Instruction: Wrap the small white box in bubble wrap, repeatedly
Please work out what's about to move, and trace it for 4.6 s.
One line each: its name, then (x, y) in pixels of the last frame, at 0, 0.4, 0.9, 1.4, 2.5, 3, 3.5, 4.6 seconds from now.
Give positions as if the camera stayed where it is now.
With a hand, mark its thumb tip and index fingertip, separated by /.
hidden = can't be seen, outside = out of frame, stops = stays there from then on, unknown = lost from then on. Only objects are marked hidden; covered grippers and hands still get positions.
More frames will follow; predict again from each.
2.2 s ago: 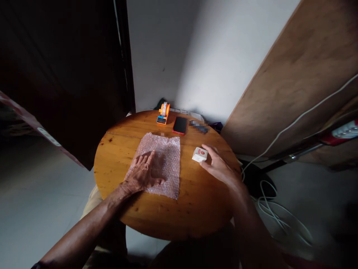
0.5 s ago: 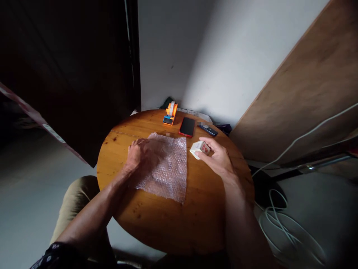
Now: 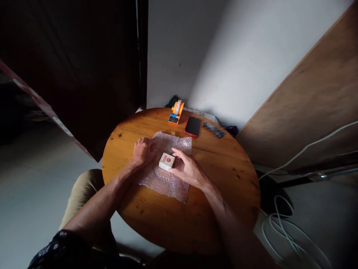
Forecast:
bubble wrap sheet: (167, 167) (167, 167) (166, 167) (164, 168) (172, 156) (174, 154) (173, 156) (169, 156)
left hand: (155, 149)/(156, 145) (154, 149)/(155, 145) (151, 148)/(154, 145) (148, 143)/(152, 139) (157, 158)/(158, 160) (166, 154)/(162, 156) (168, 159)/(161, 156) (162, 159)/(164, 156)
right hand: (171, 169)/(169, 149) (168, 168)/(164, 155) (169, 169)/(166, 152) (169, 169)/(165, 154) (186, 157)/(176, 148) (179, 161)/(179, 162) (180, 160)/(183, 166) (181, 160)/(183, 162)

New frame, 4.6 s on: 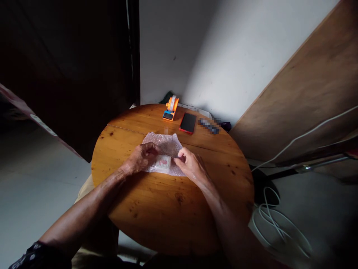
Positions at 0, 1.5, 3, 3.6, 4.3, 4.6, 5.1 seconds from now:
bubble wrap sheet: (163, 154) (161, 149) (169, 147) (165, 148) (170, 156) stops
left hand: (156, 158)/(159, 154) (162, 155)/(160, 157) (160, 163)/(163, 163) (163, 165)/(166, 165) (163, 165)/(167, 162) stops
right hand: (176, 158)/(178, 160) (159, 170)/(160, 166) (165, 169)/(160, 154) (173, 167)/(163, 162) (180, 160)/(182, 148) (181, 159)/(181, 150) (179, 163)/(184, 167)

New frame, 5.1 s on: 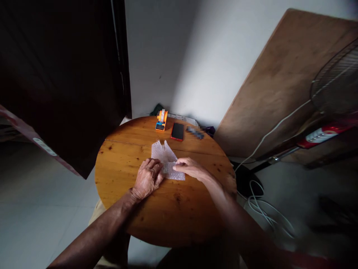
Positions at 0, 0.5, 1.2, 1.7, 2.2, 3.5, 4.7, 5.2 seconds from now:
bubble wrap sheet: (167, 162) (165, 160) (159, 158) (159, 158) (161, 159) (161, 158) (161, 166) (159, 172)
left hand: (161, 172)/(164, 166) (162, 172)/(164, 166) (161, 172)/(159, 158) (158, 169)/(159, 168) (158, 170)/(160, 166) (160, 171)/(165, 164) (160, 166)/(155, 154) (155, 171)/(157, 165)
right hand: (174, 167)/(179, 171) (171, 163)/(172, 151) (164, 170)/(162, 148) (167, 171)/(160, 151) (166, 150)/(163, 145) (161, 148)/(161, 144) (165, 165)/(163, 166) (164, 175)/(162, 176)

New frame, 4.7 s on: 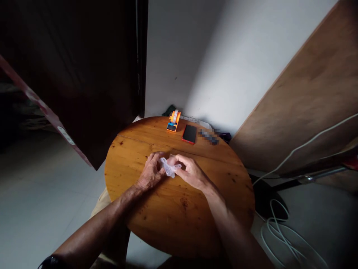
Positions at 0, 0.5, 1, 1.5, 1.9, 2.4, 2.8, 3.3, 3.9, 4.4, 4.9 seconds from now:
bubble wrap sheet: (169, 167) (166, 173) (165, 173) (166, 169) (168, 170) (166, 170) (167, 170) (170, 171) (168, 171) (168, 169) (165, 170)
left hand: (168, 167)/(164, 154) (162, 172)/(165, 166) (166, 175)/(167, 165) (165, 165)/(163, 166) (169, 171)/(165, 155) (168, 168)/(163, 153) (169, 170)/(164, 152) (170, 172)/(167, 154) (169, 169)/(166, 154) (168, 166)/(166, 155) (166, 166)/(163, 153)
right hand: (174, 166)/(172, 167) (171, 176)/(170, 177) (170, 176)/(170, 179) (168, 180)/(167, 160) (168, 172)/(169, 154) (170, 168)/(169, 152) (173, 160)/(172, 151) (174, 158)/(173, 152) (174, 161)/(172, 153) (173, 164)/(168, 156) (172, 165)/(165, 162)

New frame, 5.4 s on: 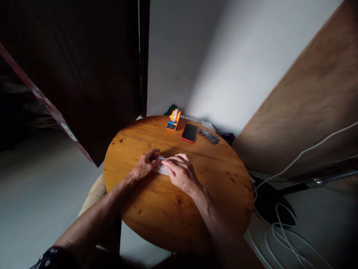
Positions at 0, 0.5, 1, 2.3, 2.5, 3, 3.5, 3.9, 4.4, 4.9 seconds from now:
left hand: (163, 161)/(161, 151) (162, 160)/(160, 151) (150, 153)/(148, 147) (162, 162)/(159, 160) (162, 161)/(160, 160) (163, 161)/(161, 155) (164, 162)/(163, 158) stops
right hand: (167, 165)/(159, 165) (178, 154)/(175, 153) (179, 154)/(178, 149) (174, 153)/(174, 150) (170, 148)/(170, 146) (168, 147)/(169, 142) (168, 150)/(165, 145) (167, 159)/(159, 158) (166, 163)/(155, 162) (164, 163)/(154, 164)

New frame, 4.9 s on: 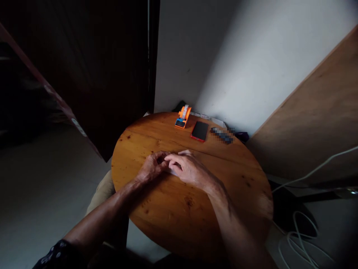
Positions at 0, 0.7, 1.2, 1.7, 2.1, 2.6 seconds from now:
right hand: (173, 163)/(163, 163) (183, 154)/(178, 154) (176, 169)/(174, 162) (175, 163)/(172, 165) (179, 153)/(176, 155) (183, 145)/(181, 146)

